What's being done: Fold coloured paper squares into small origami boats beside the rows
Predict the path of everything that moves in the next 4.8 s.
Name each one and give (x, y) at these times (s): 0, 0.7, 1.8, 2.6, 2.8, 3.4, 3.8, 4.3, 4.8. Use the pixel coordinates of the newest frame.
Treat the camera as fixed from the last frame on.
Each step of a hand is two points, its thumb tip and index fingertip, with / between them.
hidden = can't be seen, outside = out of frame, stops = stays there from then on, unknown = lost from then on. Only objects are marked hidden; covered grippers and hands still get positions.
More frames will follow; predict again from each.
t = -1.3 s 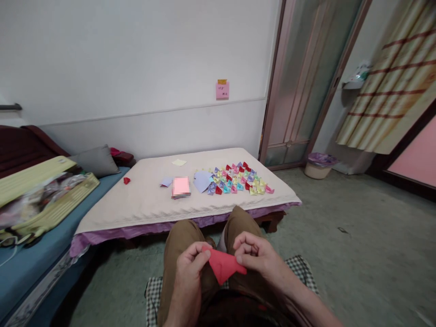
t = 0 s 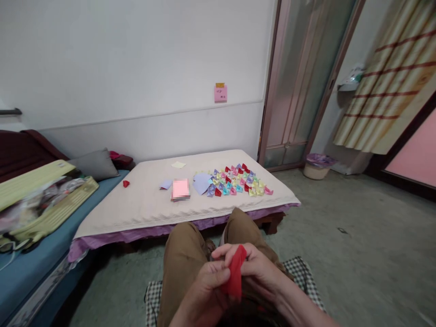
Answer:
red origami paper: (236, 272) (225, 263) (224, 268) (225, 279) (230, 279) (229, 280) (226, 279) stops
left hand: (234, 269)/(240, 277) (215, 256)/(216, 250) (220, 257)/(223, 263) (209, 247)/(209, 247) (215, 252)/(214, 251) (218, 260)/(212, 252) (218, 260)/(213, 261) (217, 257)/(212, 252) (219, 259)/(214, 252)
right hand: (232, 275)/(226, 264) (225, 256)/(226, 261) (224, 260)/(220, 265) (226, 273)/(226, 264) (232, 272)/(231, 260) (232, 274)/(229, 262) (228, 271)/(226, 261) stops

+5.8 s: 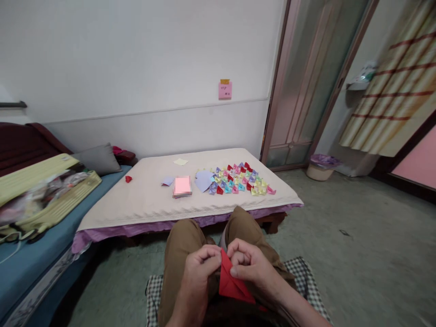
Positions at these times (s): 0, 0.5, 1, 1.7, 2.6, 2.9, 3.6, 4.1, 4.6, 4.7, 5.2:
red origami paper: (230, 280) (231, 284) (222, 265) (219, 257) (222, 259) (225, 268) (227, 269) (229, 259) (227, 256) stops
left hand: (223, 257)/(224, 262) (221, 256)/(223, 267) (215, 251)/(211, 262) (209, 245)/(209, 254) (220, 249)/(219, 258) (222, 257)/(218, 268) (220, 252)/(218, 259) (221, 250)/(228, 262) (220, 247)/(220, 254) (221, 248)/(220, 253) (219, 246)/(215, 244)
right hand: (230, 271)/(230, 258) (230, 276)/(227, 262) (230, 272)/(228, 256) (235, 263)/(227, 259) (229, 257)/(230, 265) (229, 263)/(231, 267) (231, 266)/(232, 268) (238, 253)/(237, 257) (235, 249)/(238, 256) (235, 250)/(238, 256) (237, 250)/(238, 253)

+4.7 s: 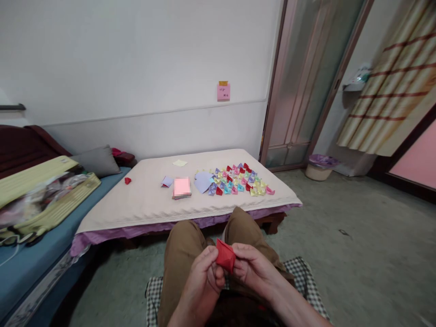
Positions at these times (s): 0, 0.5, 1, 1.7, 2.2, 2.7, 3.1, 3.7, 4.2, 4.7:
red origami paper: (225, 256) (226, 255) (225, 256) (227, 256) (226, 253) (226, 255) (224, 255) (219, 249) (225, 252) (221, 257)
left hand: (220, 248)/(219, 254) (218, 247)/(214, 245) (221, 257)/(212, 241) (225, 260)/(222, 255) (222, 259)/(223, 260) (224, 257)/(215, 246) (216, 247)/(218, 252) (214, 252)/(216, 254) (222, 249)/(221, 248) (221, 253)/(219, 254)
right hand: (233, 251)/(237, 256) (236, 251)/(237, 253) (233, 255)/(239, 252) (235, 252)/(238, 252) (236, 255)/(236, 263) (229, 257)/(234, 252) (230, 260)/(232, 256) (232, 243)/(230, 247) (229, 253)/(227, 254) (226, 256)/(224, 257)

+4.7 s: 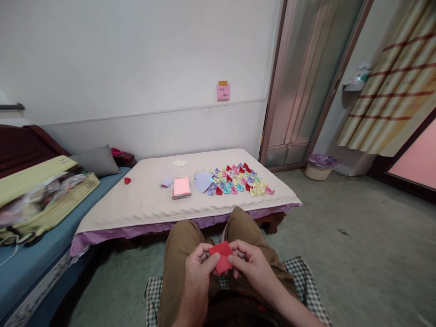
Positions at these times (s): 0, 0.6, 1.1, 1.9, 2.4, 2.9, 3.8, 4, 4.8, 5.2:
left hand: (221, 253)/(219, 254) (221, 263)/(224, 261) (224, 264)/(221, 250) (227, 262)/(228, 261) (232, 265)/(234, 270) (230, 264)/(231, 271) (226, 258)/(227, 261) (224, 258)/(222, 261) (226, 266)/(225, 255) (222, 260)/(227, 259)
right hand: (226, 256)/(224, 257) (238, 260)/(230, 264) (233, 256)/(230, 262) (235, 252)/(238, 263) (232, 263)/(233, 263) (234, 263)/(226, 263) (234, 254)/(226, 253) (232, 254)/(228, 255) (227, 253)/(227, 254) (227, 252)/(227, 253)

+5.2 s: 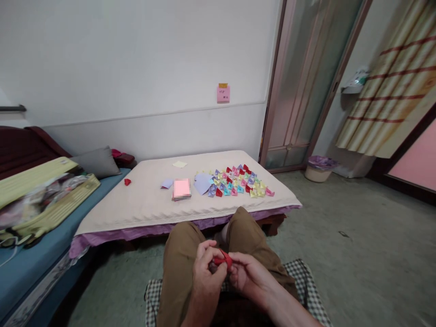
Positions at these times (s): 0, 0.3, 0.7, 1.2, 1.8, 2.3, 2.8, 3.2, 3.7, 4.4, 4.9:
left hand: (222, 262)/(227, 261) (221, 259)/(225, 262) (220, 262)/(225, 265) (222, 263)/(229, 267) (223, 260)/(227, 263) (223, 264)/(226, 258) (219, 260)/(219, 249) (216, 257)/(217, 250) (219, 259)/(217, 248) (226, 259)/(228, 260) (229, 259)/(229, 264)
right hand: (227, 254)/(227, 256) (227, 252)/(228, 254) (230, 268)/(220, 262) (229, 267)/(222, 262) (236, 263)/(225, 261) (230, 264)/(221, 256) (233, 260)/(224, 258) (232, 260)/(225, 263) (227, 267)/(222, 268) (231, 256)/(225, 260) (230, 253)/(227, 262)

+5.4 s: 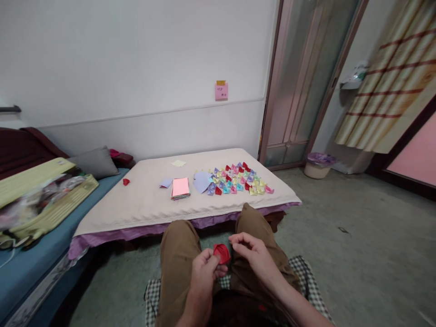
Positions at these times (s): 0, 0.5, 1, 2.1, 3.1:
red origami paper: (221, 254) (228, 262) (227, 264) (217, 247) (243, 200)
left hand: (223, 252)/(223, 257) (228, 256)/(225, 264) (229, 265)/(228, 272) (215, 244)/(215, 251) (219, 197)/(219, 202)
right hand: (234, 243)/(233, 246) (233, 258)/(236, 253) (233, 259)/(235, 255) (229, 243)/(229, 246) (246, 194)/(245, 198)

